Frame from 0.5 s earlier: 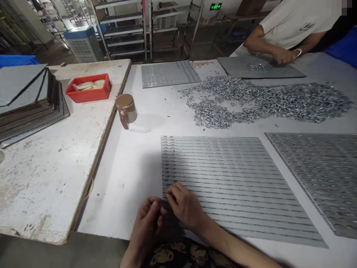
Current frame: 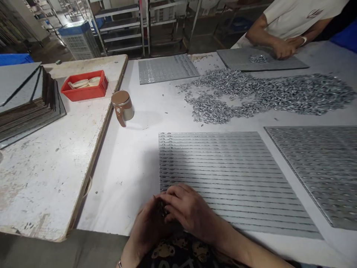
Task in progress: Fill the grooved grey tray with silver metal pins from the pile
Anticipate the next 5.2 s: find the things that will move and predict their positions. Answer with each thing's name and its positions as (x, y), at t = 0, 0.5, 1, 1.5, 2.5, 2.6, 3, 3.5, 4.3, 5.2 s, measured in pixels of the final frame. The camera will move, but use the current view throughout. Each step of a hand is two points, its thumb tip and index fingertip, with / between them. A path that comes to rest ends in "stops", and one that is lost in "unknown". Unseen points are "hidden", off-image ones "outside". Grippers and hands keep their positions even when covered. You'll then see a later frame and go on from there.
left hand: (156, 197)/(167, 195) (160, 199)/(166, 199) (156, 196)/(170, 196) (165, 204)/(167, 213) unknown
right hand: (169, 203)/(161, 201) (177, 191)/(172, 191) (174, 198)/(171, 200) (172, 205)/(172, 212) (173, 206)/(163, 205) (176, 208)/(170, 213) (180, 196)/(176, 199) (179, 196)/(173, 198) (175, 196)/(175, 201) (178, 222)/(170, 222)

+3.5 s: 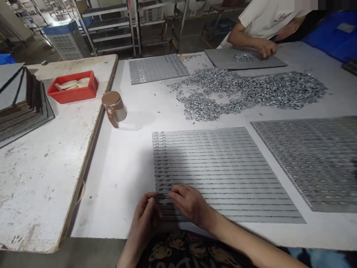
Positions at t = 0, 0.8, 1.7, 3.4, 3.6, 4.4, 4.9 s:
grooved grey tray: (211, 171) (211, 171) (211, 171) (205, 161) (212, 162) (208, 160) (208, 160)
left hand: (154, 197)/(158, 195) (156, 199)/(159, 199) (158, 202)/(167, 198) unknown
right hand: (174, 195)/(169, 197) (171, 195)/(171, 200) (174, 221)/(166, 221) (182, 200)/(184, 188) (188, 203)/(187, 190) (169, 195)/(170, 201) (163, 183)/(163, 188)

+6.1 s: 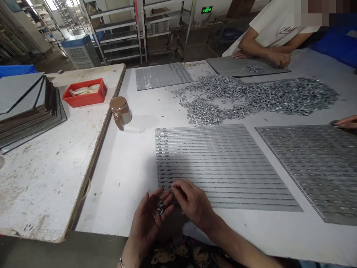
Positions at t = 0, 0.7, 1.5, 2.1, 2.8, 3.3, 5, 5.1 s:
left hand: (150, 191)/(162, 190) (161, 205)/(164, 212) (154, 199)/(154, 197) (164, 202)/(163, 205) (166, 202)/(163, 208) (157, 200)/(157, 198) (150, 200)/(153, 199) (150, 202)/(153, 200)
right hand: (173, 188)/(170, 188) (169, 206)/(163, 209) (166, 188)/(165, 194) (169, 204)/(169, 208) (174, 208)/(171, 210) (174, 190)/(169, 192) (166, 195)/(165, 199) (166, 194)/(165, 199)

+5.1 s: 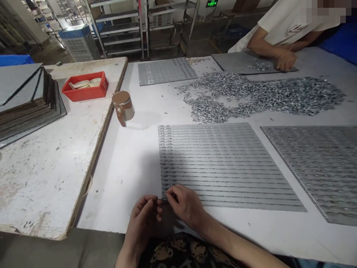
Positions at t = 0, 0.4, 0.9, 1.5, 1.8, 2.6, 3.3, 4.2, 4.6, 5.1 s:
small bunch of silver metal pins: hidden (156, 216) hidden hidden hidden (162, 222) hidden (141, 212) (147, 215) hidden
left hand: (153, 200)/(156, 198) (144, 193)/(159, 188) (168, 208)/(174, 201) (161, 202)/(160, 198) (162, 200)/(163, 198) (149, 195)/(164, 186) (168, 214)/(174, 215) (142, 198)/(144, 201) (148, 199)/(150, 203) (162, 206)/(163, 211)
right hand: (169, 192)/(168, 197) (178, 199)/(169, 197) (182, 212)/(173, 214) (177, 191)/(175, 196) (178, 192)/(175, 195) (174, 218)/(168, 220) (179, 214)/(172, 216) (170, 198)/(169, 203) (177, 198)/(176, 199) (192, 224)/(192, 230)

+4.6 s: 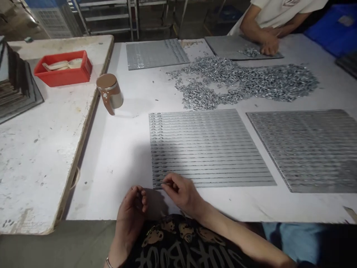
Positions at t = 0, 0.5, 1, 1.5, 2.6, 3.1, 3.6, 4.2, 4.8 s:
small bunch of silver metal pins: (137, 202) hidden hidden hidden (135, 159) hidden hidden hidden hidden
handful of silver metal pins: hidden hidden hidden hidden hidden (194, 90) (200, 78) (154, 98) (146, 103)
left hand: (139, 186)/(141, 191) (152, 192)/(153, 197) (165, 206)/(163, 213) (146, 187)/(151, 189) (133, 146)/(134, 145) (134, 126)/(132, 124) (154, 89)/(154, 86) (152, 95)/(151, 92) (144, 96)/(145, 95)
right hand: (167, 183)/(166, 184) (180, 205)/(180, 210) (168, 207)/(165, 207) (171, 184)/(168, 187) (191, 127)/(191, 130) (188, 88)/(189, 87) (201, 64)/(197, 66) (151, 80)/(150, 87) (167, 102)/(167, 103)

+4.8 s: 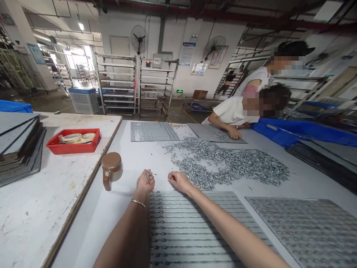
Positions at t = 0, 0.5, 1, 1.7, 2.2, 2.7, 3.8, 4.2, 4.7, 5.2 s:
handful of silver metal pins: (149, 177) (149, 175) (151, 177) (150, 177) (152, 178) (157, 184) (149, 179) (143, 205) (154, 213) (151, 212)
left hand: (148, 169)/(149, 169) (151, 168)/(150, 167) (156, 170)/(154, 170) (153, 169)/(152, 169) (157, 170)/(156, 170) (165, 178)/(162, 178) (152, 169)/(151, 170) (147, 192)/(147, 192) (159, 201)/(156, 206) (155, 198)/(154, 197)
right hand: (170, 178)/(170, 179) (176, 188)/(175, 190) (159, 170)/(158, 172) (165, 181)/(165, 181) (167, 192)/(165, 194) (165, 180)/(166, 182) (167, 193)/(166, 198) (166, 193)/(166, 196) (162, 201)/(159, 200) (168, 197)/(167, 203)

